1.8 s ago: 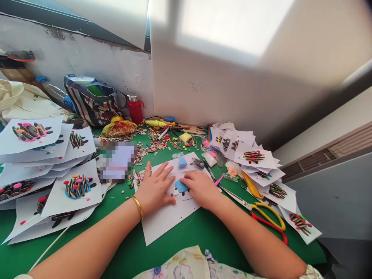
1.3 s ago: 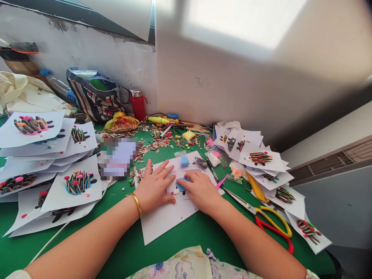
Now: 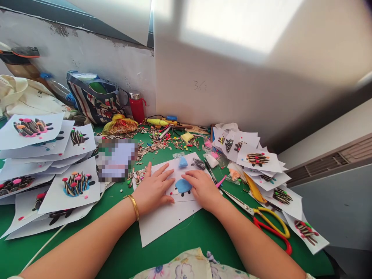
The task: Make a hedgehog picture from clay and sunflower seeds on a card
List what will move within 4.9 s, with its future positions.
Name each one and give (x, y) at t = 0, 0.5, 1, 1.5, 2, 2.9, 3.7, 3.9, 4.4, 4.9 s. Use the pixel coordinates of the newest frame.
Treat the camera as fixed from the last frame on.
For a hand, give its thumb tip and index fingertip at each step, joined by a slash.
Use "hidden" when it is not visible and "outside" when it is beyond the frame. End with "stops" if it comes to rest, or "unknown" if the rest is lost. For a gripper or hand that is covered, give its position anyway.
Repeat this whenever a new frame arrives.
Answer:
large white paper sheet: (173, 204) (173, 204) (173, 204) (173, 204) (175, 201) (178, 191) (181, 184) stops
small red clay piece: hidden hidden hidden hidden hidden hidden hidden (199, 183) (194, 188) (199, 182)
left hand: (175, 200)/(177, 182) (183, 207)/(186, 185) (181, 210)/(182, 189) (184, 218)/(186, 184) (179, 213)/(180, 177) (179, 202)/(182, 177) (180, 204)/(183, 185) (180, 204)/(183, 189) stops
right hand: (195, 186)/(181, 177) (202, 182)/(190, 171) (198, 182)/(188, 177) (204, 174)/(202, 175) (203, 172)/(199, 172) (203, 173)/(196, 169) (205, 174)/(199, 168) (204, 175)/(198, 170) (194, 192)/(195, 190) (210, 171)/(209, 170)

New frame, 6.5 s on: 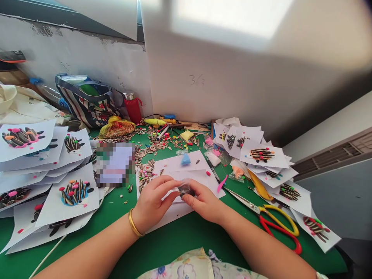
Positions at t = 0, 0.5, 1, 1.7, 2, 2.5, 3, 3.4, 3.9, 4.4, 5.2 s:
small bag of black clay: (184, 188) (185, 189) (185, 190) (186, 191) (186, 192) (186, 191) (201, 158) stops
small red clay piece: (208, 174) (208, 174) (208, 174) (208, 174) (208, 174) (208, 174) (209, 172) (210, 172) (202, 171) (179, 192) (183, 200)
left hand: (175, 192)/(181, 183) (181, 194)/(184, 189) (178, 193)/(184, 186) (178, 196)/(187, 188) (180, 197)/(185, 194) (175, 187)/(176, 187) (178, 198)/(184, 180) (176, 200)/(181, 180) (177, 198)/(182, 180) (181, 193)/(178, 197) (186, 201)/(183, 207)
right hand: (183, 197)/(177, 188) (184, 195)/(176, 191) (186, 193)/(179, 195) (185, 194)/(180, 198) (183, 196)/(180, 200) (190, 188)/(184, 186) (207, 163)/(201, 153) (210, 173)/(207, 171) (204, 172)/(201, 170) (180, 199)/(180, 198) (181, 202)/(177, 196)

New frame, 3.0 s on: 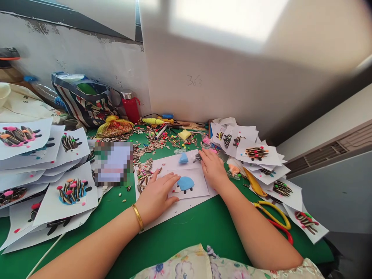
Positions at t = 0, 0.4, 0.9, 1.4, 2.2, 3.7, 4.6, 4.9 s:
small red clay piece: (206, 170) (207, 170) (199, 169) (177, 189) (181, 196) (172, 224) stops
handful of sunflower seeds: (143, 173) (143, 173) (143, 173) (143, 173) (143, 173) (143, 173) (146, 166) (146, 163)
left hand: (176, 196)/(182, 178) (174, 198)/(179, 178) (176, 196)/(179, 178) (179, 191)/(176, 194) (184, 198)/(181, 204) (146, 164)/(147, 159) (161, 147)/(158, 150) (149, 140)/(146, 146)
right hand: (204, 161)/(199, 151) (207, 171)/(204, 170) (201, 171)/(198, 169) (178, 196)/(178, 196) (179, 199)/(176, 193) (174, 229)/(171, 227) (173, 227)/(171, 224) (174, 226)/(172, 224)

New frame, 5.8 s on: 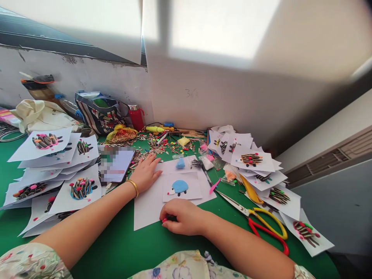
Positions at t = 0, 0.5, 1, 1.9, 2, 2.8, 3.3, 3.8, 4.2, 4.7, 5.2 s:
small red clay piece: (164, 220) (164, 220) (165, 219) (165, 220) (165, 220) (165, 220) (165, 220) (160, 228) (192, 173) hidden hidden
handful of sunflower seeds: (141, 160) (144, 161) (147, 162) (147, 162) (147, 162) (145, 158) (147, 148) (149, 154) (149, 174) (151, 171) (151, 169)
left hand: (160, 171)/(160, 160) (161, 150)/(159, 145) (153, 144)/(160, 136) (148, 149)/(153, 150) (145, 147)/(150, 150) (162, 152)/(159, 151) (157, 136)/(153, 141) (150, 145)/(150, 149) (153, 161)/(152, 168) (157, 157)/(155, 164) (155, 156)/(153, 161)
right hand: (166, 226)/(164, 224) (166, 226)/(163, 223) (166, 226)/(163, 224) (165, 225)/(163, 223) (166, 225)/(163, 223) (165, 225)/(164, 223) (166, 225)/(164, 223) (161, 233)/(158, 232) (192, 173)/(190, 173) (193, 175)/(192, 176) (197, 169)/(190, 166)

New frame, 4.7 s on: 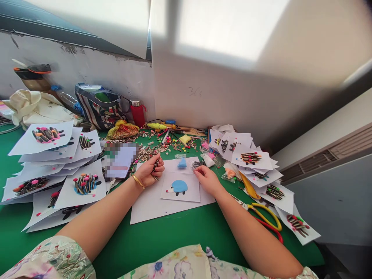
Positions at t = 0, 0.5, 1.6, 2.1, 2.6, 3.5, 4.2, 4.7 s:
small bag of black clay: (197, 164) (198, 158) (192, 157) stops
single sunflower seed: hidden hidden hidden hidden hidden hidden (160, 157) (177, 179)
left hand: (161, 154)/(159, 160) (159, 152)/(157, 158) (150, 153)/(151, 156) (150, 156)/(153, 151) (150, 156)/(155, 151) (152, 156)/(153, 155) (161, 157)/(159, 161) (160, 157)/(159, 161)
right hand: (196, 172)/(195, 173) (199, 166)/(193, 163) (155, 171)/(154, 173) (161, 154)/(157, 154) (164, 157)/(160, 158) (166, 153)/(166, 156) (163, 157)/(160, 159) (181, 179)/(180, 180)

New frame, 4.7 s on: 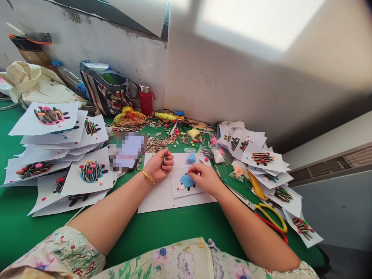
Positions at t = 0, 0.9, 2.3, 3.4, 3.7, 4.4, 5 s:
single sunflower seed: (187, 173) (184, 180) stops
right hand: (191, 174)/(189, 174) (189, 179)/(186, 180) (213, 160)/(209, 156) (184, 155)/(183, 157) (191, 172)/(186, 172) (188, 176)/(182, 179) (188, 178)/(181, 180)

